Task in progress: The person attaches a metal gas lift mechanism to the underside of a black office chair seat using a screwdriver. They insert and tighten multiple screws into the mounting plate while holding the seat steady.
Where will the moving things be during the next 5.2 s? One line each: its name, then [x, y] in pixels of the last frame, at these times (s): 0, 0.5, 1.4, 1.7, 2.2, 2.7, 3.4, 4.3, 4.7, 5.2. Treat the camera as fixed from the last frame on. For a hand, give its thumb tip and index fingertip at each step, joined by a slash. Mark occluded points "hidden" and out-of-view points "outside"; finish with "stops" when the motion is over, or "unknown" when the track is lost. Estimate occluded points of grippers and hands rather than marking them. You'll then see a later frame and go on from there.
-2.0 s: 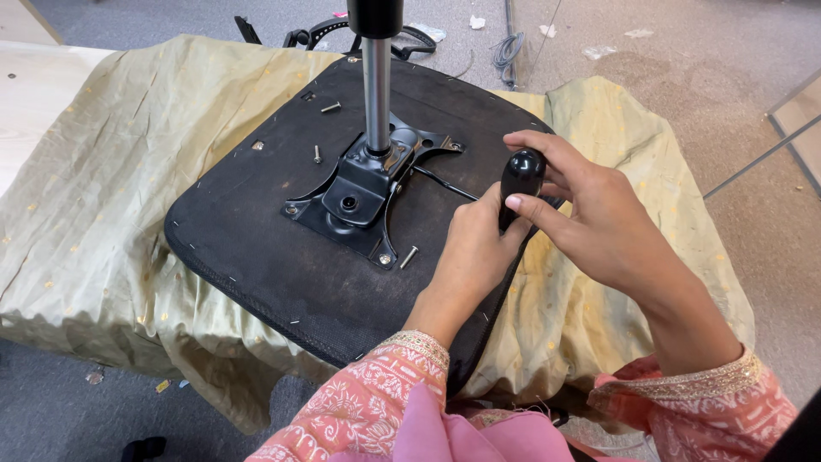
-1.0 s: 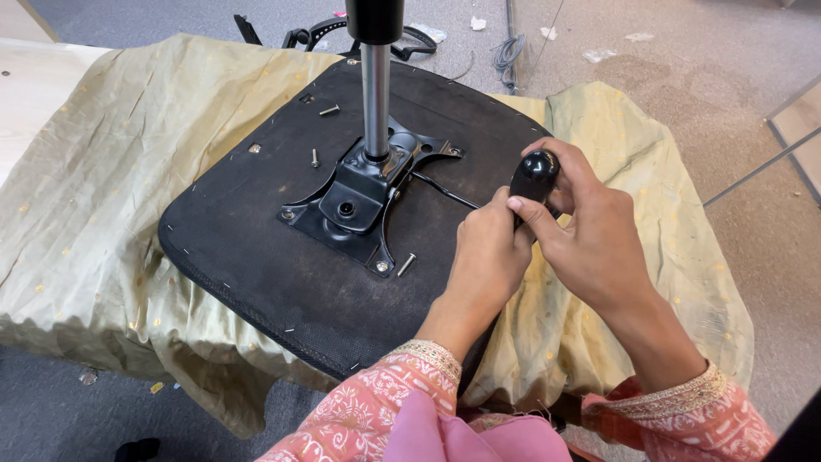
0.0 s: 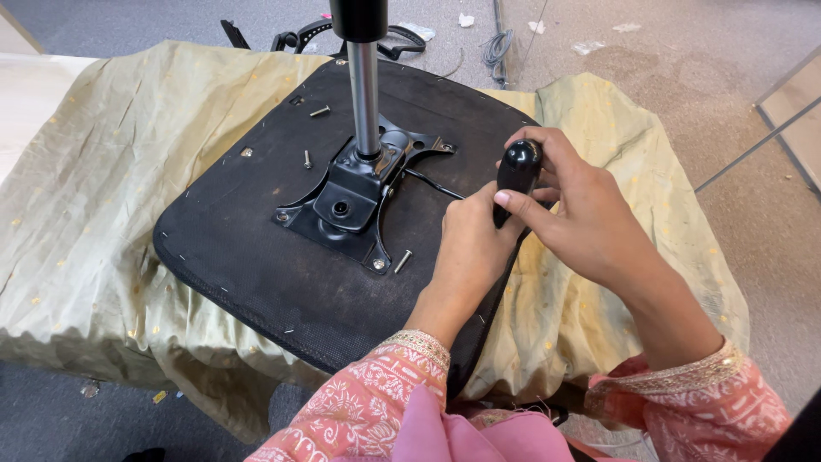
left hand: [526, 209]/[516, 198] [524, 203]/[511, 196] [514, 217]/[515, 197] [519, 215]/[515, 198] [522, 211]/[508, 203] [521, 210]/[499, 200] [505, 212]/[498, 194] [521, 213]/[502, 201] [517, 211]/[503, 193] [520, 203]/[511, 190]
right hand: [504, 199]/[514, 144] [500, 194]/[501, 149] [503, 193]/[529, 152] [505, 191]/[527, 145] [504, 210]/[490, 147] [497, 204]/[501, 154] [492, 194]/[512, 151] [499, 212]/[496, 155] [493, 207]/[490, 152] [497, 197]/[514, 155]

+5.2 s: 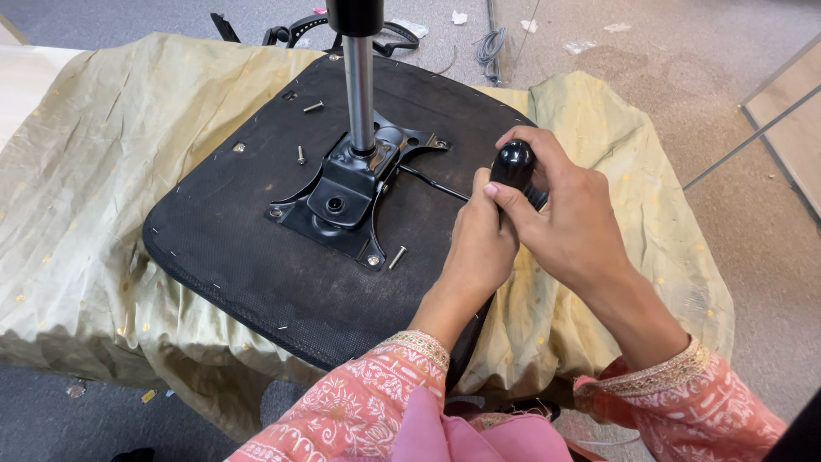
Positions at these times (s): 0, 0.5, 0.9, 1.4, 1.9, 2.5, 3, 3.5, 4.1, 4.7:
black-handled screwdriver: [511, 171] [560, 171] [553, 177] [515, 179] [508, 177] [560, 187] [552, 198] [551, 200] [558, 208] [639, 243]
left hand: [514, 196]/[505, 184] [532, 209]/[537, 185] [533, 209]/[532, 183] [516, 211]/[499, 194] [508, 206]/[499, 187] [434, 228]/[428, 214] [361, 249]/[358, 240] [373, 253]/[371, 248] [378, 254]/[372, 248] [310, 304]/[239, 311]
right hand: [491, 189]/[508, 147] [535, 172]/[578, 144] [527, 184]/[561, 148] [503, 202]/[503, 153] [485, 194]/[509, 153] [562, 175]/[589, 149] [557, 184]/[583, 154] [553, 184]/[580, 151] [570, 186]/[602, 161] [651, 175]/[658, 184]

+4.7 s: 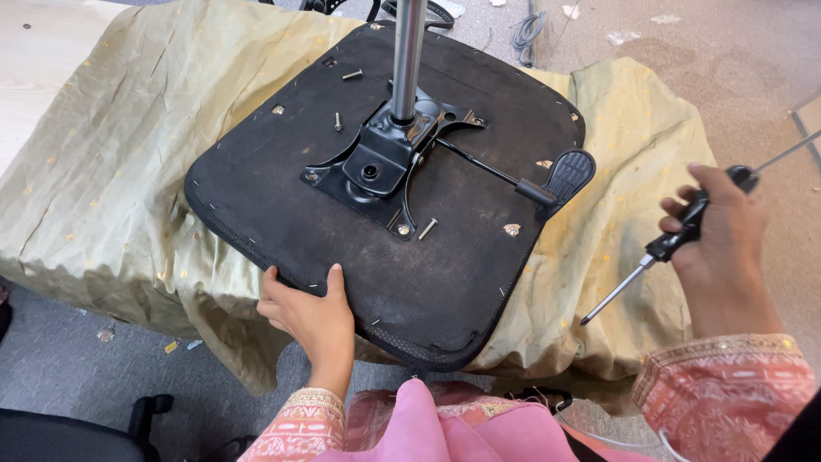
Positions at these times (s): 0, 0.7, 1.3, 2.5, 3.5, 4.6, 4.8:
black-handled screwdriver: [676, 236] [595, 235] [577, 236] [596, 247] [650, 232] [640, 182] [625, 160]
black chair seat with gas lift: [385, 186] [392, 189] [408, 174] [415, 169] [419, 161] stops
silver screw: [427, 228] [427, 228] [427, 228] [427, 228] hidden [430, 209] [439, 191]
left hand: [337, 270]/[270, 271] [361, 291]/[329, 287] [317, 258]/[300, 259] [289, 231]/[238, 229] [383, 232]/[388, 195] [389, 219]/[384, 208] [388, 199]/[385, 189]
right hand: [697, 166]/[703, 176] [581, 167]/[595, 179] [554, 179]/[569, 187] [557, 196]/[563, 205] [622, 170]/[628, 179] [658, 140]/[656, 112] [642, 119]/[642, 101]

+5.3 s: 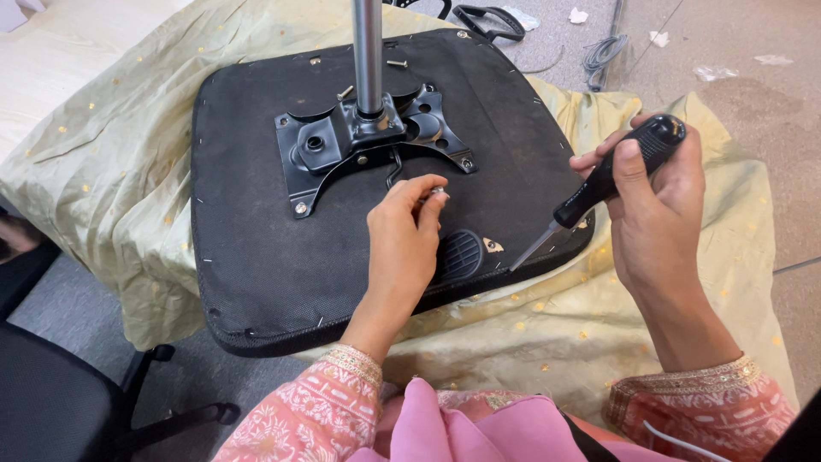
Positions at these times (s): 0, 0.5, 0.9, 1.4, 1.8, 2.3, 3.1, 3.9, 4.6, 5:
black-handled screwdriver: [593, 190] [585, 172] [586, 175] [632, 175] [628, 173] [640, 164] [591, 145] [574, 146] [568, 136] [571, 121]
silver screw: [437, 193] [484, 203] [490, 225] [499, 236] [505, 236] [505, 235] [503, 234] [505, 236] [502, 234] hidden
left hand: [442, 195]/[443, 183] [480, 200]/[487, 192] [484, 220]/[491, 216] [495, 231]/[500, 231] [504, 236]/[506, 236] [502, 235]/[505, 234] [500, 230]/[505, 231] [499, 231]/[504, 230] [483, 204]/[495, 203] [552, 186]/[550, 133]
right hand: [628, 142]/[636, 129] [619, 134]/[635, 120] [604, 143]/[637, 124] [664, 133]/[693, 128] [657, 131]/[688, 121] [665, 120]/[704, 99] [602, 105]/[639, 64] [598, 104]/[630, 16] [545, 126]/[614, 56] [541, 120]/[604, 49]

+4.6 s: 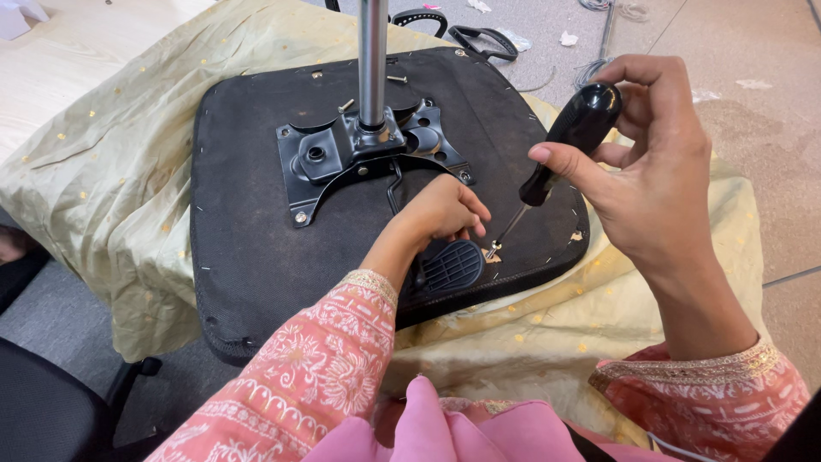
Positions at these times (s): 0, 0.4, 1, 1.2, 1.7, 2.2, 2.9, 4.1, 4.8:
black-handled screwdriver: [558, 154] [561, 140] [547, 137] [552, 135] [549, 134] [558, 133] [547, 131] [560, 141] [558, 138]
left hand: [476, 218]/[488, 218] [543, 202]/[542, 151] [539, 185]/[538, 154] [555, 192]/[544, 154] [544, 179]/[539, 142] [553, 181]/[528, 147] [545, 176]/[535, 139] [539, 176]/[537, 148] [534, 167]/[526, 143]
right hand: [536, 143]/[601, 80] [532, 138]/[593, 73] [562, 144]/[554, 68] [550, 141]/[566, 64] [553, 141]/[569, 66] [539, 137]/[577, 74] [562, 142]/[565, 82] [581, 154]/[574, 95] [574, 150]/[569, 93]

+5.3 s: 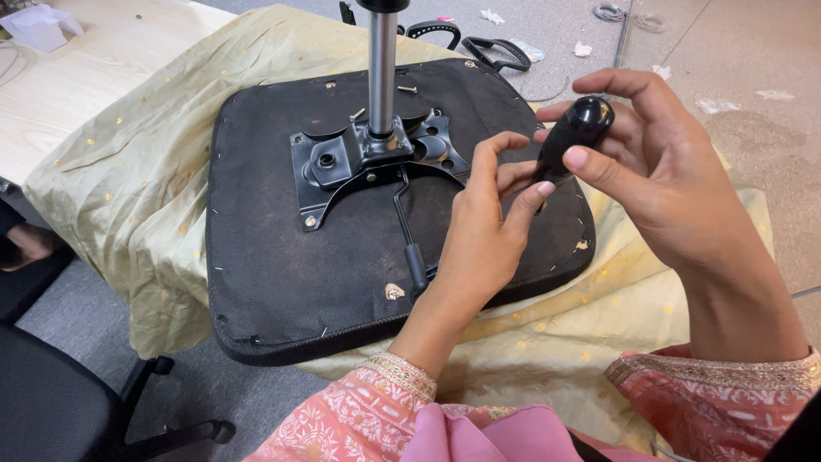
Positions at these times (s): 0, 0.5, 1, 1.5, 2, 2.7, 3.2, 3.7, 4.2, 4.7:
left hand: [544, 188]/[524, 148] [566, 199]/[546, 159] [553, 186]/[537, 147] [544, 184]/[536, 153] [562, 195]/[546, 143] [564, 200]/[545, 151] [558, 190]/[545, 151] [539, 181]/[537, 152] [565, 200]/[546, 152] [549, 198]/[546, 150]
right hand: [577, 164]/[588, 97] [549, 167]/[557, 113] [569, 162]/[567, 109] [581, 168]/[576, 105] [558, 169]/[570, 118] [555, 170]/[574, 118] [568, 171]/[572, 100] [589, 165]/[589, 91] [562, 170]/[589, 114] [567, 170]/[571, 101]

